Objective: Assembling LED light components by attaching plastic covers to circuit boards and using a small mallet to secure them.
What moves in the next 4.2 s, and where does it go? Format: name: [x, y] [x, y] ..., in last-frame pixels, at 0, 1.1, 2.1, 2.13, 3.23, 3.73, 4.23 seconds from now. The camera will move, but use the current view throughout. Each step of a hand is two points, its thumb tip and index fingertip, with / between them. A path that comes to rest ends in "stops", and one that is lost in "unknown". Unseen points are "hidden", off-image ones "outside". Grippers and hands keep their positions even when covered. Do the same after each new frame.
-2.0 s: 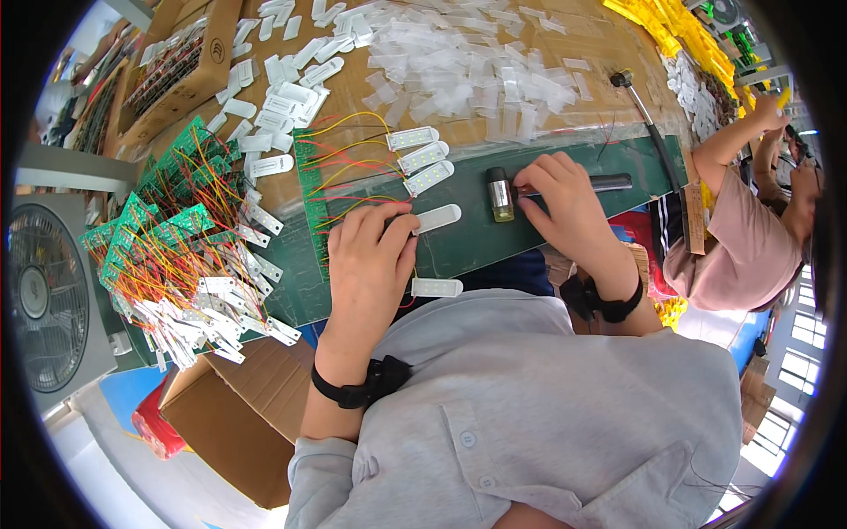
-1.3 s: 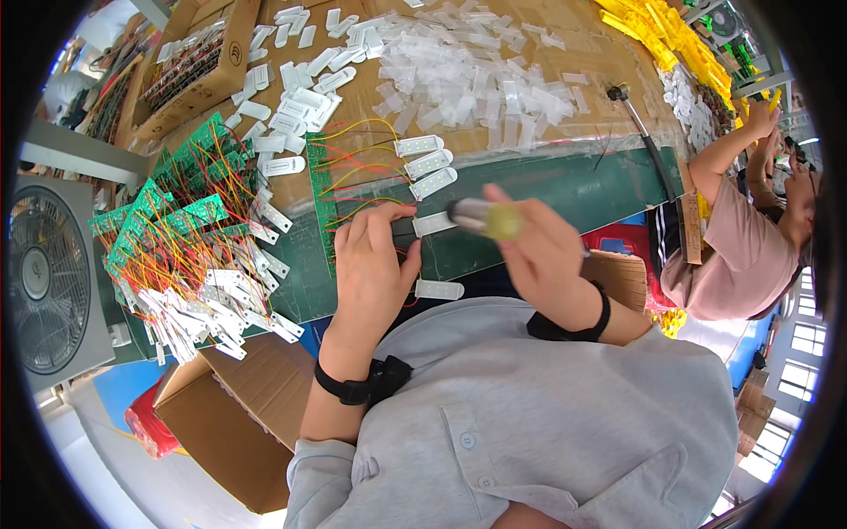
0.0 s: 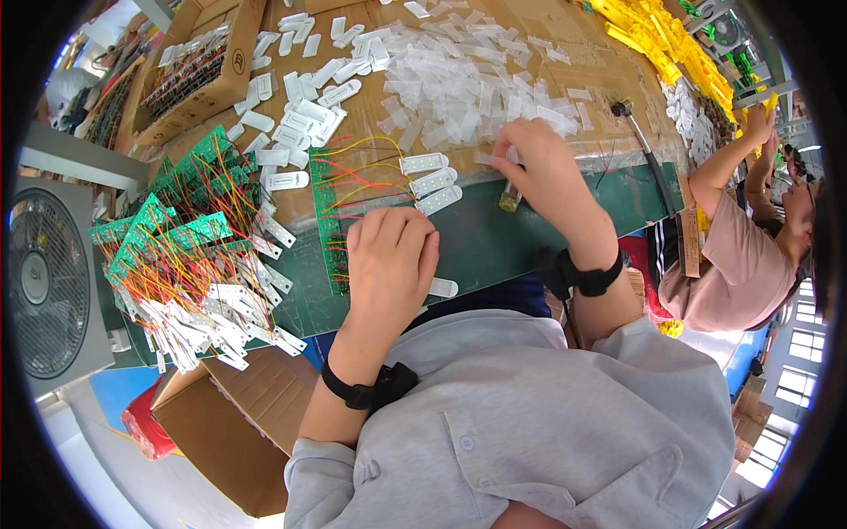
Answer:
small mallet with yellow and black head: [516, 198] [516, 198] [516, 198] [516, 198] [483, 234] [507, 218] [542, 216]
translucent plastic cover: [484, 159] [423, 221] [432, 222] [430, 222] [423, 227] [432, 223] [436, 267]
left hand: [431, 238]/[428, 232] [409, 244]/[408, 211] [409, 242]/[411, 224] [409, 243]/[411, 225] [411, 244]/[401, 208] [413, 246]/[404, 207] [431, 244]/[418, 243]
right hand: [496, 166]/[501, 156] [442, 228]/[444, 216] [453, 225]/[448, 208] [459, 222]/[455, 204] [496, 249]/[488, 231] [508, 228]/[507, 209] [511, 156]/[527, 158]

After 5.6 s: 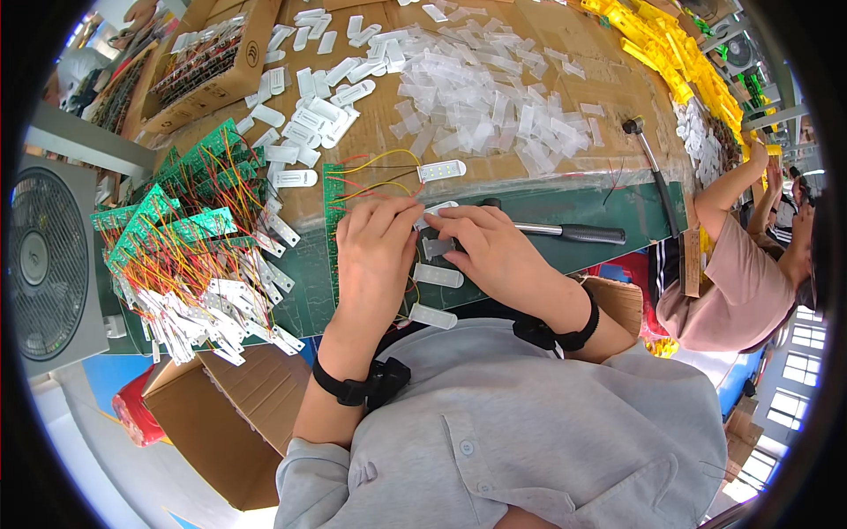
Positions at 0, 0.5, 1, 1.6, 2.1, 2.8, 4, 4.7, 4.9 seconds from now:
small mallet with yellow and black head: [549, 230] [549, 230] [549, 230] [538, 229] [495, 238] [509, 237] [545, 204] [573, 214] [573, 214]
translucent plastic cover: [438, 246] [433, 220] stops
translucent plastic cover: hidden hidden hidden hidden hidden hidden hidden [547, 162] [447, 241]
right hand: [446, 258]/[436, 226] [451, 221]/[450, 211] [453, 229]/[443, 211] [516, 224]/[515, 200] [502, 242]/[489, 213] [511, 243]/[500, 221] [548, 209]/[539, 193] [528, 172]/[534, 162] [473, 235]/[469, 221]

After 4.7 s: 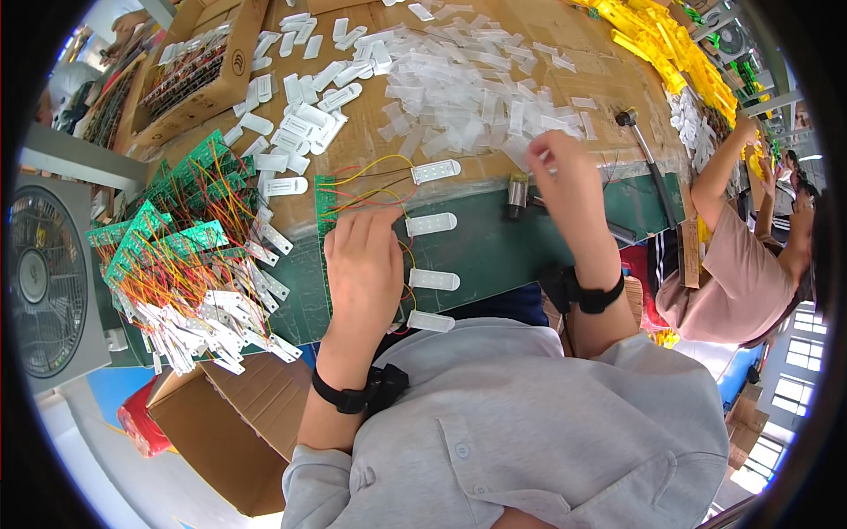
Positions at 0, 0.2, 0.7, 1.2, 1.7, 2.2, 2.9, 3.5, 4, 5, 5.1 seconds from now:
green circuit board with wired LED housings: [324, 238] [324, 238] [324, 228] [324, 214] [325, 217] [325, 211] [332, 250] stops
translucent plastic cover: [431, 224] [431, 224] [419, 243] [414, 257] [414, 271] [439, 249] stops
translucent plastic cover: [540, 159] [440, 242] hidden hidden hidden hidden [446, 198] [454, 201] [451, 239] [449, 236] [448, 229]
left hand: [387, 236]/[396, 212] [395, 241]/[404, 223] [392, 245]/[399, 231] [389, 256]/[387, 247] [393, 265]/[392, 257] [383, 243]/[384, 231] [421, 230]/[422, 213] [412, 231]/[413, 217] [401, 220]/[407, 205] [417, 238]/[424, 200] [417, 238]/[421, 199]
right hand: [521, 169]/[527, 159] [467, 236]/[462, 222] [431, 256]/[421, 236] [432, 267]/[411, 245] [438, 276]/[417, 262] [450, 247]/[439, 225] [478, 204]/[471, 189] [464, 208]/[458, 189] [458, 250]/[455, 231] [451, 249]/[448, 226] [451, 244]/[449, 220]

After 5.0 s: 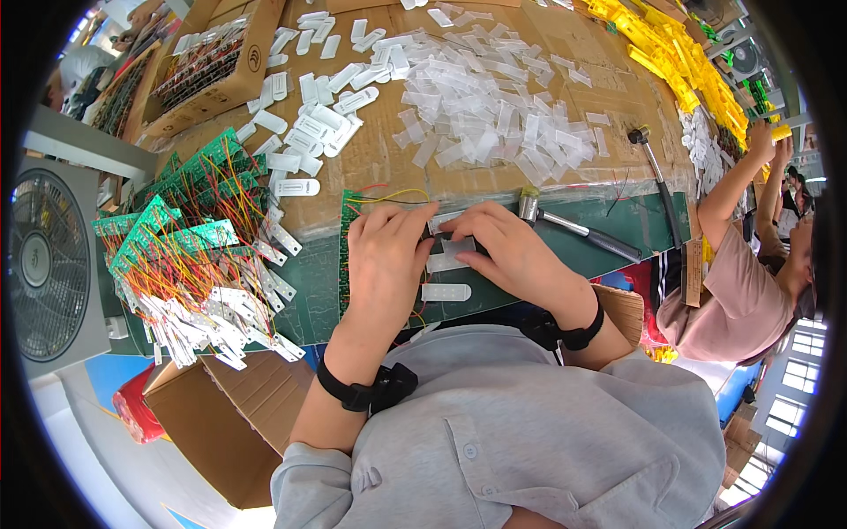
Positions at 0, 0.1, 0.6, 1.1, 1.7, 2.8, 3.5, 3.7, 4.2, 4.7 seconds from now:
small mallet with yellow and black head: [573, 226] [573, 226] [573, 226] [573, 226] [512, 230] [474, 237] [500, 233] [519, 240] [484, 240] [562, 224]
translucent plastic cover: [458, 246] [457, 240] [452, 220] [454, 221] [454, 221] hidden [443, 225] [445, 225] [441, 226] [455, 225]
left hand: [426, 246]/[434, 209] [425, 246]/[432, 207] [427, 244]/[431, 202] [428, 244]/[435, 224] [426, 245]/[434, 223] [425, 244]/[429, 207] [427, 245]/[428, 204] [429, 244]/[428, 203] [422, 245]/[425, 204] [417, 256]/[434, 228]
right hand: [459, 259]/[457, 236] [459, 254]/[458, 231] [452, 229]/[449, 214] [472, 221]/[468, 205] [510, 236]/[503, 210] [468, 238]/[458, 217] [489, 239]/[480, 212] [491, 240]/[486, 214] [481, 253]/[472, 221] [509, 236]/[490, 215]

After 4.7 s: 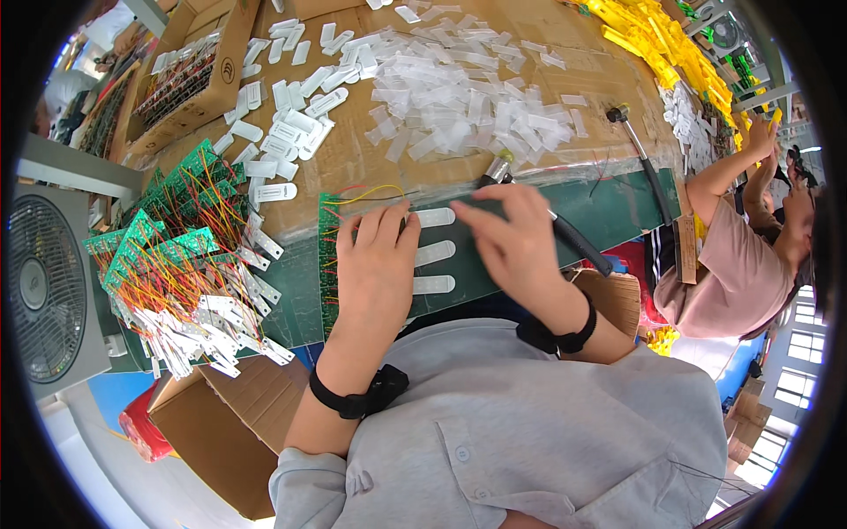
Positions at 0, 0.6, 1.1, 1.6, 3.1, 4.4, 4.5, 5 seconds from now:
green circuit board with wired LED housings: [328, 262] [334, 273] [386, 301] [395, 12] hidden hidden hidden hidden
green circuit board with wired bare LED plates: hidden hidden hidden hidden [498, 160] [283, 266] [283, 266] [284, 273]
white plastic LED housing: hidden hidden hidden hidden hidden [398, 186] [409, 195] [429, 249]
left hand: [399, 251]/[413, 222] [330, 266]/[316, 271] [354, 287]/[356, 297] [340, 270]/[339, 276] [346, 272]/[345, 275] [291, 294]/[282, 299] [303, 292]/[292, 295] [389, 300]/[376, 295]
right hand: [490, 224]/[468, 204] [460, 220]/[452, 212] [431, 363]/[425, 310] [403, 47]/[387, 34] [536, 70]/[534, 50] [393, 195]/[402, 184] [407, 202]/[415, 190] [442, 256]/[432, 229]

